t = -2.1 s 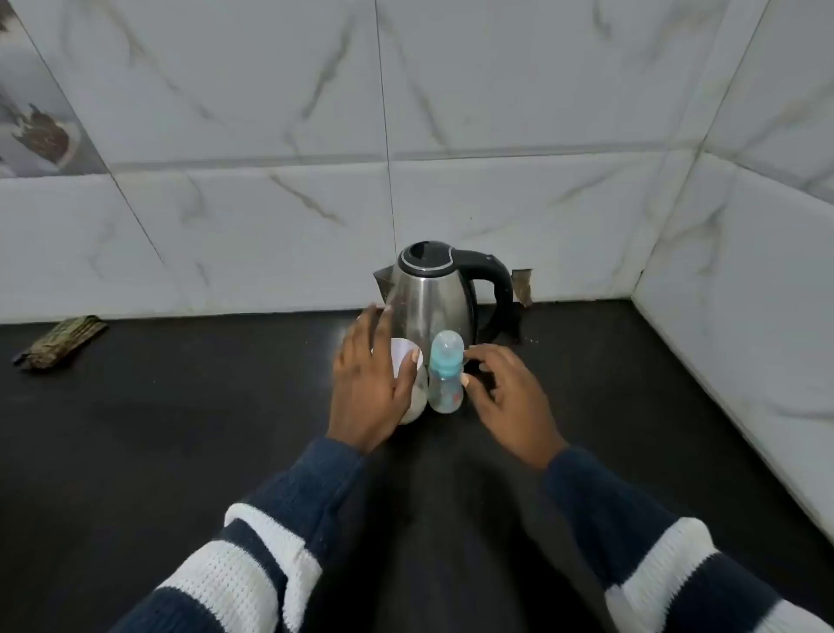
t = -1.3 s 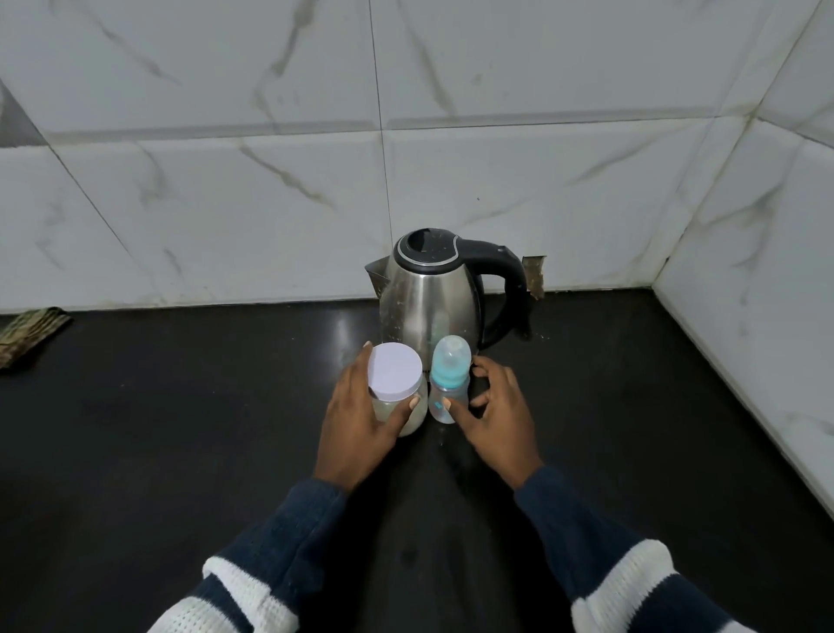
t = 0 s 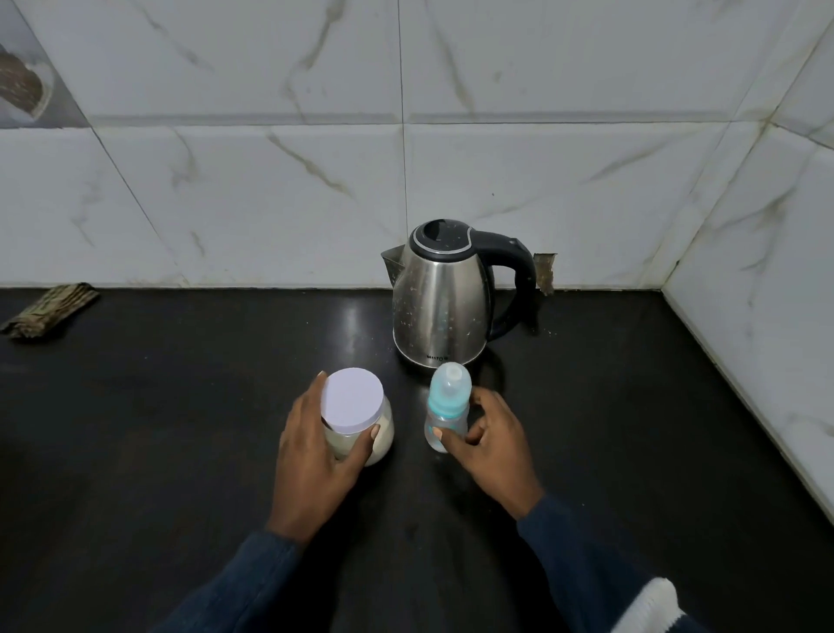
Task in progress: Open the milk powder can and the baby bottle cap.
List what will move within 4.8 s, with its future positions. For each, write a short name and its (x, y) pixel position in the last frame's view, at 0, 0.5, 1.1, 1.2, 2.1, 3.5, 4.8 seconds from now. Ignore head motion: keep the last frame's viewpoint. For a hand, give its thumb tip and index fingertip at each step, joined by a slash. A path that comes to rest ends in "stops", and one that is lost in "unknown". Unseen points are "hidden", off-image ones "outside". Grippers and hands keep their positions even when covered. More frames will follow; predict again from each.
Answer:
clear milk powder jar: (360, 432) (328, 444) (356, 446) stops
lavender jar lid: (352, 398) (320, 416) (327, 423) (327, 420) (266, 462) hidden (289, 484)
clear baby bottle: (444, 429) (449, 470) (449, 470) (449, 470) (449, 470) (453, 471) (456, 478)
teal bottle ring with nipple: (448, 402) (455, 443) (455, 443) (455, 443) (455, 443) (460, 453) (458, 431)
clear bottle cap: (451, 380) (459, 421) (459, 421) (459, 421) (459, 421) (464, 433) (519, 437)
left hand: (375, 430)/(324, 373) (346, 452)/(287, 389) (324, 467)/(367, 379) (324, 454)/(361, 384) (301, 486)/(266, 429) (452, 448)/(483, 421) (495, 454)/(485, 375)
right hand: (439, 433)/(459, 396) (456, 494)/(499, 426) (305, 474)/(352, 396) (301, 472)/(350, 398) (314, 480)/(360, 407) (430, 470)/(460, 443) (493, 467)/(518, 421)

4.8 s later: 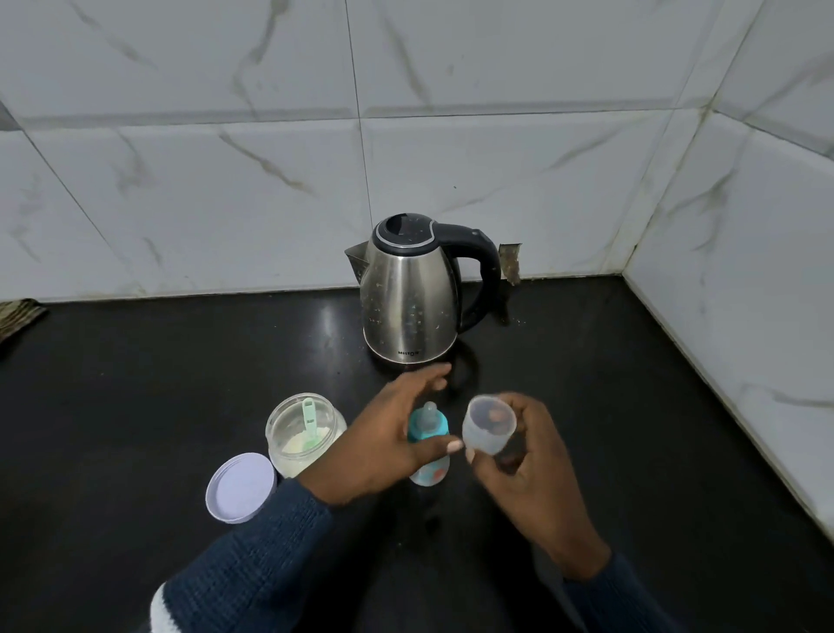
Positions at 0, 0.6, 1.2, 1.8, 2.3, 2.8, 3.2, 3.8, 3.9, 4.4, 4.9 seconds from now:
clear baby bottle: (429, 470) (425, 462) (424, 461) (426, 458) (427, 456) (429, 445) (430, 436) (426, 439) stops
teal bottle ring with nipple: (429, 423) (427, 423) (434, 423) (429, 419) (427, 422) (428, 416) (410, 380) (484, 455) (491, 456) (526, 457) (555, 457)
clear bottle cap: (489, 424) (467, 471) (456, 458) (445, 459) (448, 457) (446, 455) (456, 459) (494, 467) (497, 471) (522, 483) (544, 467)
left hand: (465, 443)/(453, 365) (434, 446)/(448, 398) (444, 455)/(452, 408) (456, 437)/(430, 402) (428, 446)/(432, 400) (448, 429)/(434, 398) (440, 388)/(402, 361) (455, 443)/(493, 414) (461, 431)/(495, 412) (494, 485)/(555, 431) (430, 434)/(439, 392)
right hand: (465, 456)/(487, 408) (445, 494)/(446, 448) (412, 462)/(433, 428) (411, 467)/(429, 425) (410, 460)/(431, 425) (411, 460)/(431, 423) (414, 459)/(448, 405) (469, 482)/(483, 438) (473, 484)/(484, 440) (489, 500)/(508, 448) (525, 476)/(551, 446)

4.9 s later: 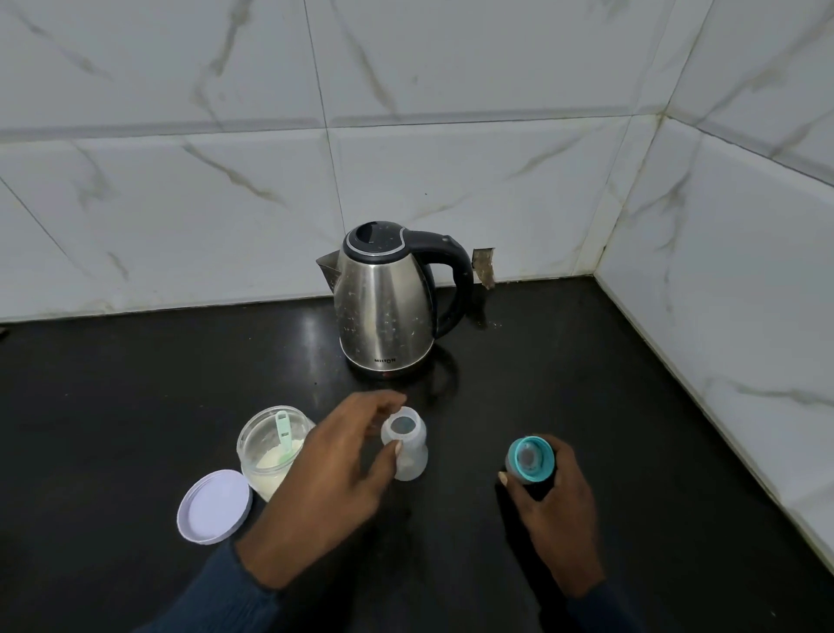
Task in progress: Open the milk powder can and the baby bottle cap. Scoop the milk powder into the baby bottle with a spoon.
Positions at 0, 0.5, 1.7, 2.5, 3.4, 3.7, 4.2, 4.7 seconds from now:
clear bottle cap: (520, 469) (518, 467) hidden (493, 466) stops
mint green measuring scoop: (284, 435) (284, 435) (277, 446) hidden (289, 426) (297, 422) (346, 384) (428, 402)
left hand: (401, 442)/(409, 399) (359, 550)/(367, 493) (246, 440)/(244, 412) (243, 457)/(249, 432) (233, 442)/(251, 429) (235, 442)/(251, 430) (240, 431)/(240, 395) (412, 441)/(378, 392)
right hand: (502, 479)/(526, 447) (500, 481)/(530, 432) (280, 420)/(262, 420) (327, 488)/(300, 478) (323, 416)/(325, 418) (335, 417)/(335, 417) (391, 388)/(388, 390) (468, 410)/(466, 409)

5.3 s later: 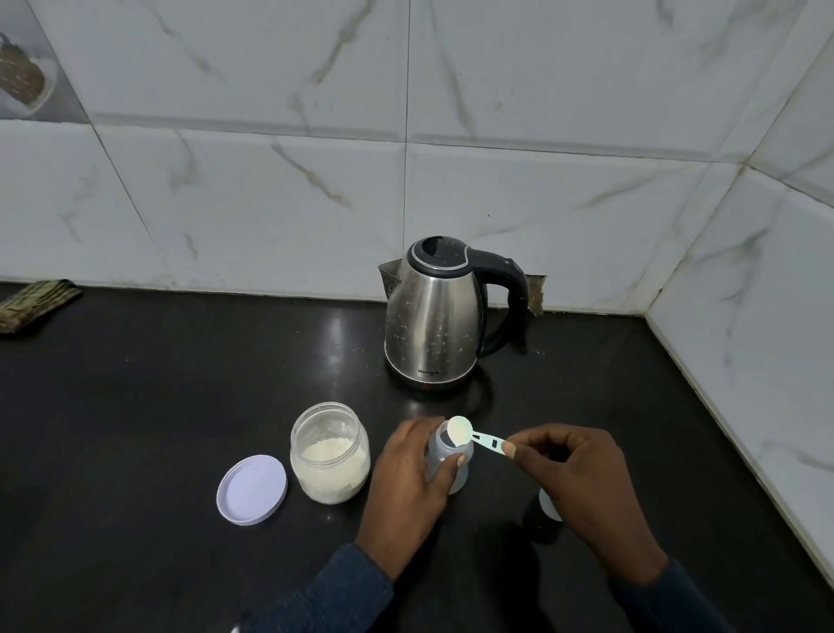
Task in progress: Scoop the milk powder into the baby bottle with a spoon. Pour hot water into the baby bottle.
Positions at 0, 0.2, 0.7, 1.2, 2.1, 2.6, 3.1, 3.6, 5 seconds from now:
clear baby bottle: (451, 458) (450, 458) (450, 458) (449, 459) (448, 456) (463, 436) (447, 448) stops
mint green measuring scoop: (474, 437) (474, 436) (468, 438) (469, 439) (367, 393) (320, 445) (337, 436) stops
steel electric kettle: (434, 313) (434, 313) (434, 313) (434, 313) (434, 313) (434, 313) (434, 313) (434, 313) (514, 359)
left hand: (464, 451)/(453, 421) (465, 452)/(454, 422) (462, 454)/(451, 426) (464, 454)/(451, 427) (465, 453)/(456, 424) (495, 553)/(465, 525) (472, 457)/(462, 428) (468, 459)/(459, 433) (466, 454)/(455, 428)
right hand: (504, 447)/(507, 450) (502, 450)/(504, 450) (506, 464)/(500, 454) (503, 464)/(498, 457) (404, 393)/(402, 395) (333, 417)/(327, 422) (407, 313)/(397, 304) (523, 274)/(542, 267) (582, 316)/(571, 307)

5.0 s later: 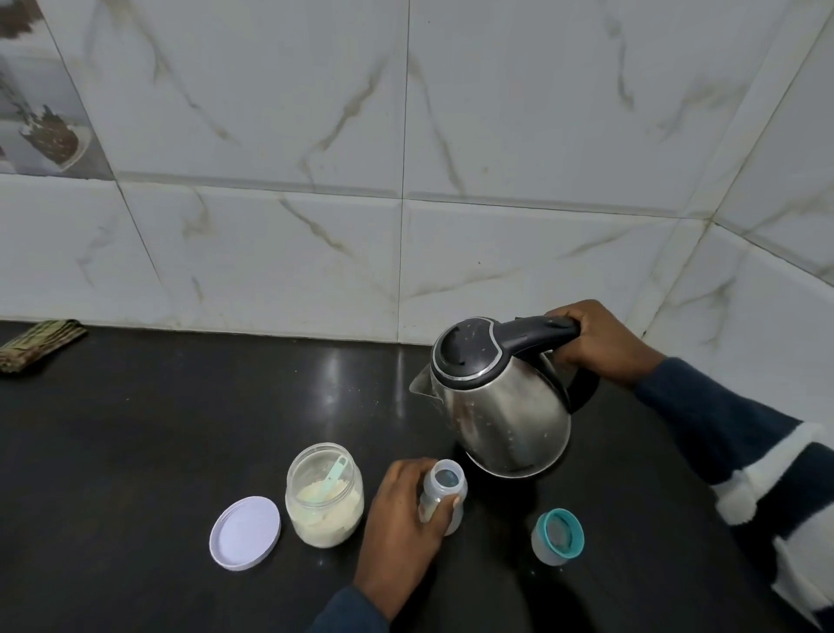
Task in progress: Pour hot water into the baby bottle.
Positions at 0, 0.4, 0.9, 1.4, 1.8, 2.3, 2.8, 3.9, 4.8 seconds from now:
steel electric kettle: (502, 402) (530, 430) (544, 437) stops
right hand: (564, 361)/(553, 353) (571, 373)/(553, 370) (576, 378)/(564, 378) (568, 374)/(553, 379) (568, 373)/(567, 371) (567, 373)/(566, 369) (562, 372)/(551, 377) stops

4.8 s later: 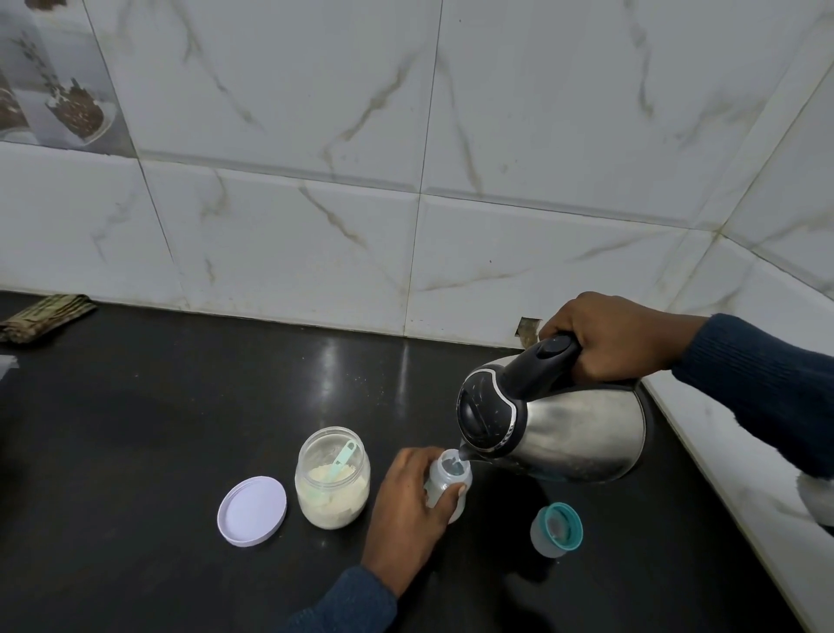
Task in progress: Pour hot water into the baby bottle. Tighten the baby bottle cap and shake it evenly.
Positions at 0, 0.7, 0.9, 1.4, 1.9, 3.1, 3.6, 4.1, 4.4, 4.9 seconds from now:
clear baby bottle: (448, 484) (450, 482) (451, 482) (452, 480) (454, 475) (462, 471) (463, 482) (464, 483) (483, 478) (483, 478)
teal bottle ring with nipple: (562, 526) (562, 526) (562, 526) (562, 526) (562, 526) (562, 526) (555, 524) (549, 510) (551, 504) (544, 517)
clear bottle cap: (546, 540) (546, 540) (546, 540) (546, 540) (546, 540) (546, 540) (540, 540) (521, 514) (520, 508) (511, 525)
steel electric kettle: (554, 422) (556, 432) (554, 433) (524, 389) (461, 359) (431, 363) stops
left hand: (462, 486)/(451, 456) (464, 486)/(454, 455) (464, 488)/(454, 457) (464, 492)/(453, 462) (470, 496)/(461, 466) (463, 490)/(456, 465) (463, 487)/(457, 465) (463, 487)/(458, 463) (507, 517)/(494, 456) (537, 550)/(535, 484)
right hand: (571, 367)/(566, 372) (585, 380)/(585, 373) (596, 380)/(590, 376) (613, 364)/(607, 351) (536, 358)/(524, 344) (527, 391)/(536, 360) (540, 555)/(541, 496) (532, 539)/(548, 490) (533, 534)/(547, 486) (524, 568)/(543, 494)

